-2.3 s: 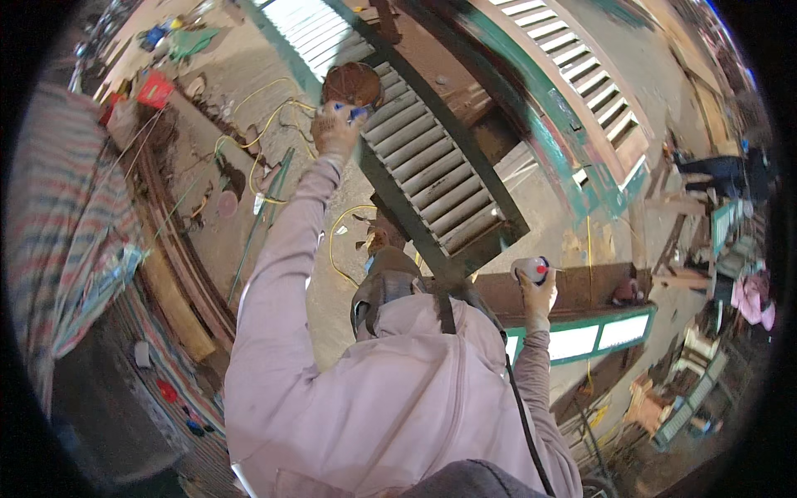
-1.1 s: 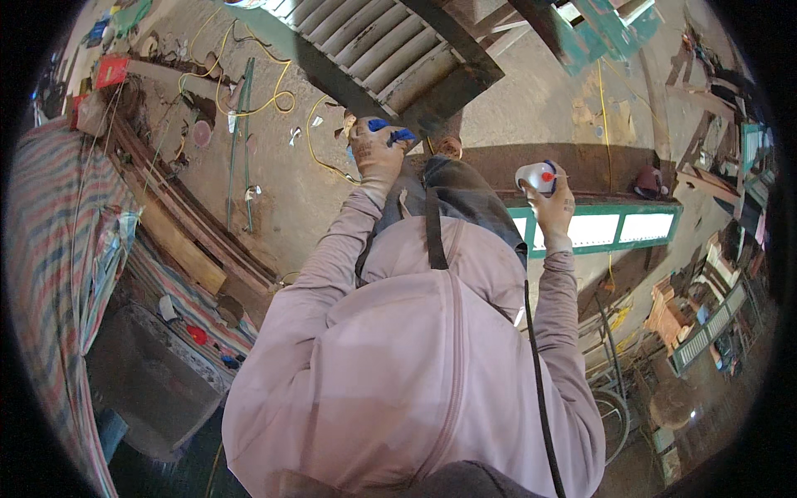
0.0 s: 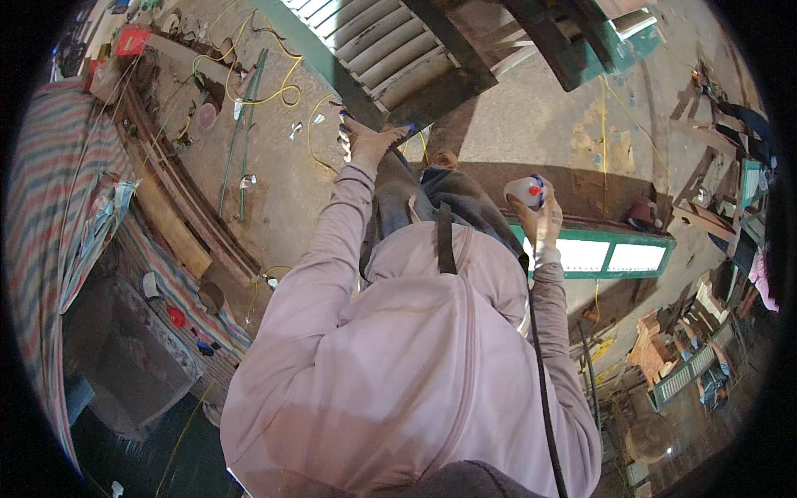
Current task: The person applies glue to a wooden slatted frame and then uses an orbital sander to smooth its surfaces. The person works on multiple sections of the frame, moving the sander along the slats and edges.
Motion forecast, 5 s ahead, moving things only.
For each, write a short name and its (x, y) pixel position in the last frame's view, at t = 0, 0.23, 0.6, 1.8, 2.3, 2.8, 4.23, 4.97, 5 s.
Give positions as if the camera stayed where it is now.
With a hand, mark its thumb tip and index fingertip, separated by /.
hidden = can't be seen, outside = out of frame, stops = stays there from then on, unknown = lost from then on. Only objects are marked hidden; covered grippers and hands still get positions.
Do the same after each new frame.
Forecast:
white glue bottle with red nozzle: (526, 192) (520, 187) (518, 174) (450, 143) (439, 139) (440, 142) (387, 110) (350, 117) (336, 111)
left hand: (401, 133)/(335, 119) (404, 141)/(333, 118) (385, 145)/(324, 125) (417, 200)/(417, 173) (381, 182)/(369, 161) (377, 185)/(367, 167) (325, 250)/(313, 248) (226, 190)/(210, 197) (224, 192)/(208, 199)
right hand: (512, 197)/(535, 179) (508, 193)/(531, 171) (503, 182)/(524, 159) (441, 161)/(454, 128) (427, 153)/(442, 121) (430, 155)/(446, 127) (377, 128)/(392, 91) (339, 132)/(360, 105) (325, 125)/(345, 97)

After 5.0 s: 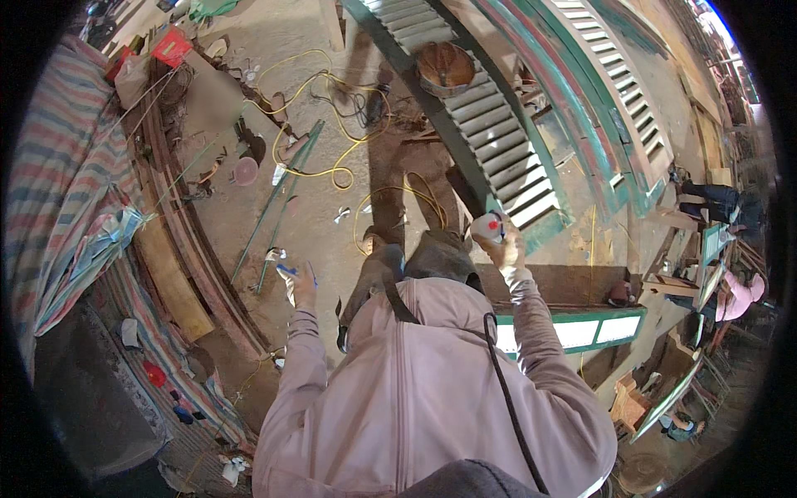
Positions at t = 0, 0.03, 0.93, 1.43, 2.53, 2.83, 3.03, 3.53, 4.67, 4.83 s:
round tin of brown filler powder: (445, 68) (445, 68) (445, 68) (445, 68) outside outside outside outside outside outside
white glue bottle with red nozzle: (488, 228) (481, 221) (417, 107) (354, 3) outside outside outside outside outside outside
left hand: (305, 264)/(277, 266) (301, 266)/(272, 269) (264, 131)/(258, 138) outside outside outside outside outside outside outside
right hand: (479, 238)/(497, 220) (471, 230)/(489, 211) (404, 119)/(424, 98) (345, 6)/(366, 0) outside outside outside outside outside outside

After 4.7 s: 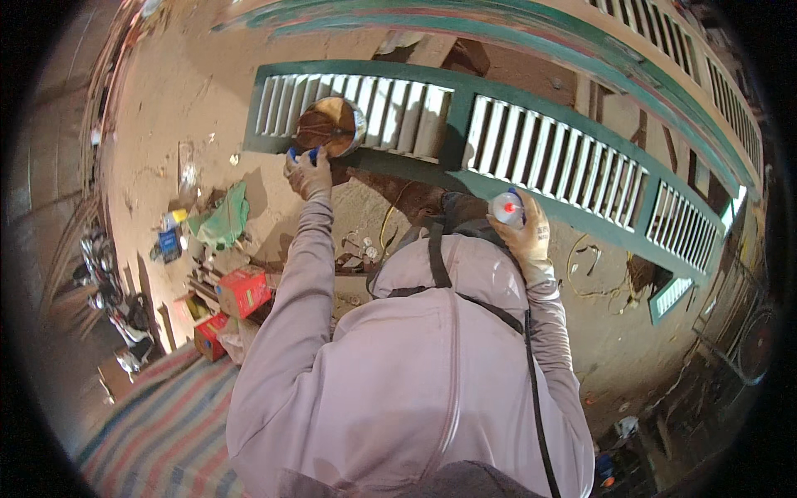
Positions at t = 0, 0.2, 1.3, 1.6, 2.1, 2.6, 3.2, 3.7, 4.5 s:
white glue bottle with red nozzle: (506, 208) (506, 205) (508, 200) (480, 178) (334, 185) (324, 185) (304, 181) (303, 185) (285, 171)
left hand: (324, 147)/(308, 151) (331, 147)/(315, 146) (343, 147)/(330, 151) (335, 148)/(327, 149) (266, 138)/(264, 134) (276, 143)/(261, 125) (277, 151)/(276, 116) (283, 107)/(278, 81) (286, 95)/(280, 71)
right hand: (491, 218)/(514, 190) (492, 216)/(513, 187) (498, 210)/(513, 182) (468, 187)/(484, 157) (321, 197)/(345, 169) (311, 193)/(332, 169) (292, 189)/(313, 169) (291, 195)/(314, 176) (277, 184)/(293, 158)

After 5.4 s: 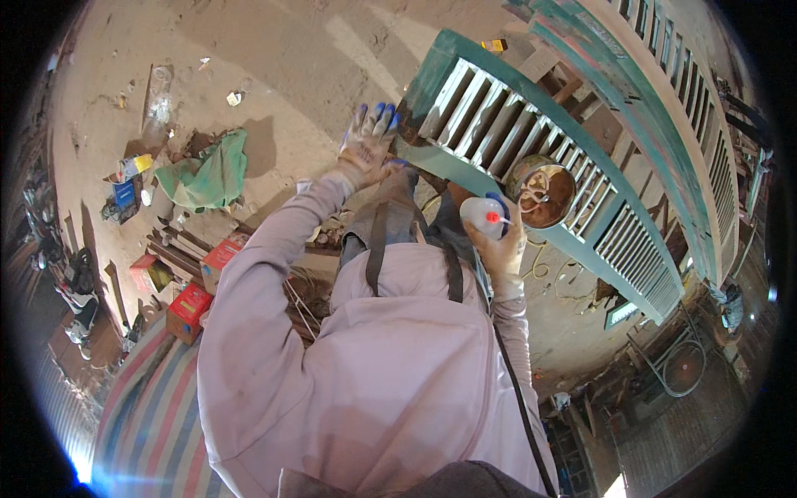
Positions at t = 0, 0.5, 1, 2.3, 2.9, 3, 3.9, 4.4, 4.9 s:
white glue bottle with red nozzle: (484, 215) (454, 193) (429, 181) (429, 175) (430, 155) (434, 149) (439, 97) (451, 110) (446, 92)
left hand: (404, 171)/(398, 119) (413, 165)/(398, 116) (364, 196)/(361, 170) (359, 189)/(353, 174) (349, 192)/(342, 178) (349, 190)/(342, 176) (336, 183)/(328, 170) stops
right hand: (466, 221)/(497, 198) (435, 202)/(460, 176) (412, 190)/(443, 170) (414, 177)/(446, 167) (411, 155)/(439, 153) (417, 144)/(445, 145) (424, 88)/(453, 99) (439, 96)/(461, 114) (430, 82)/(455, 92)

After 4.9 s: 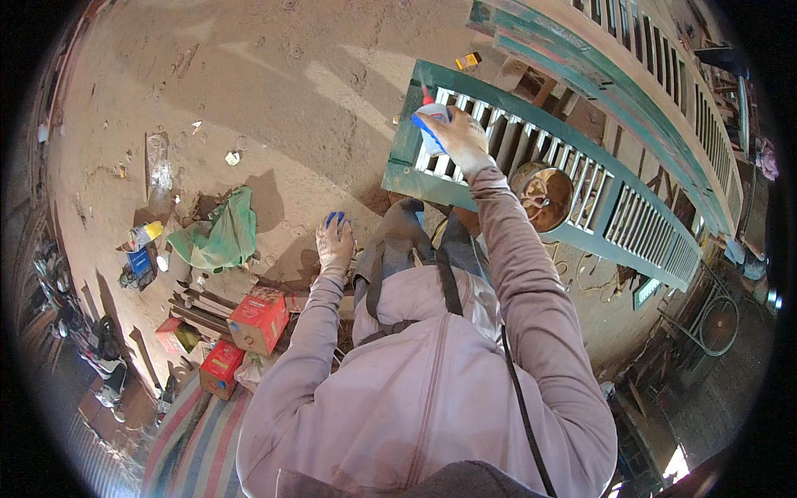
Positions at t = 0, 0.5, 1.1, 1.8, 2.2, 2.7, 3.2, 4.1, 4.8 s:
round tin of brown filler powder: (542, 197) (542, 197) (542, 197) (534, 187) (527, 184) (517, 113) outside outside outside
white glue bottle with red nozzle: (433, 123) (429, 77) (530, 199) (568, 202) (566, 203) (551, 89) outside outside outside
left hand: (348, 224)/(339, 214) (340, 230)/(331, 220) (457, 196)/(446, 165) (520, 197)/(512, 169) (508, 188)/(497, 166) (471, 112)/(448, 102) outside (488, 145)/(472, 99) (470, 114)/(460, 74)
right hand: (417, 117)/(442, 121) (407, 90)/(439, 68) (510, 199)/(542, 185) (545, 194)/(573, 193) (544, 196)/(575, 190) (573, 245)/(601, 237) (527, 300)/(543, 302) (523, 313)/(527, 312) (415, 346)/(418, 349)

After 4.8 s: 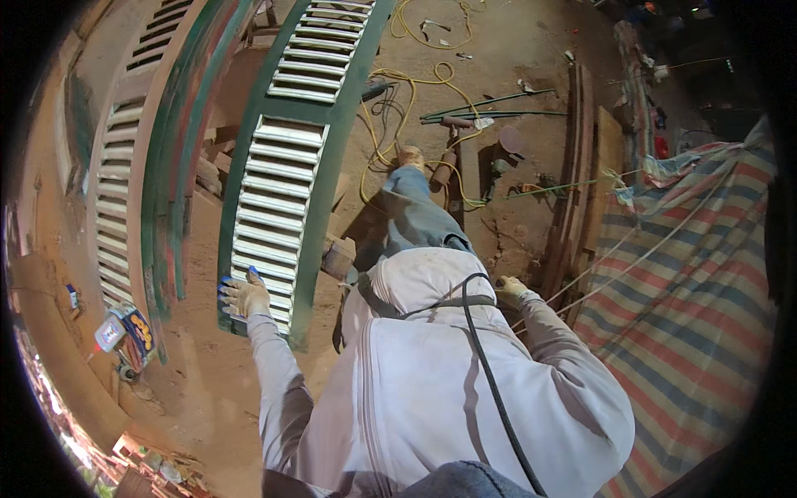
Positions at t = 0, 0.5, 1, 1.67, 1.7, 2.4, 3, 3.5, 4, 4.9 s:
electric disc sander: (374, 91) (374, 91) (374, 91) (374, 91) (374, 91) (373, 100) (391, 65) (463, 89) (446, 79) (434, 106)
left hand: (250, 270)/(223, 282) (310, 98)/(277, 82) (341, 65)/(324, 40) (326, 74)/(306, 53) (326, 74)/(306, 53) (320, 79)/(302, 58) (335, 70)/(316, 48) (405, 83)/(377, 56) (474, 126)/(417, 99) (485, 152)/(462, 130)
right hand: (488, 291)/(499, 281) (450, 128)/(458, 120) (377, 120)/(384, 121) (331, 122)/(326, 120) (333, 124)/(328, 122) (346, 130)/(345, 134) (383, 116)/(375, 112) (481, 93)/(471, 84) (486, 105)/(459, 73) (414, 117)/(416, 73)

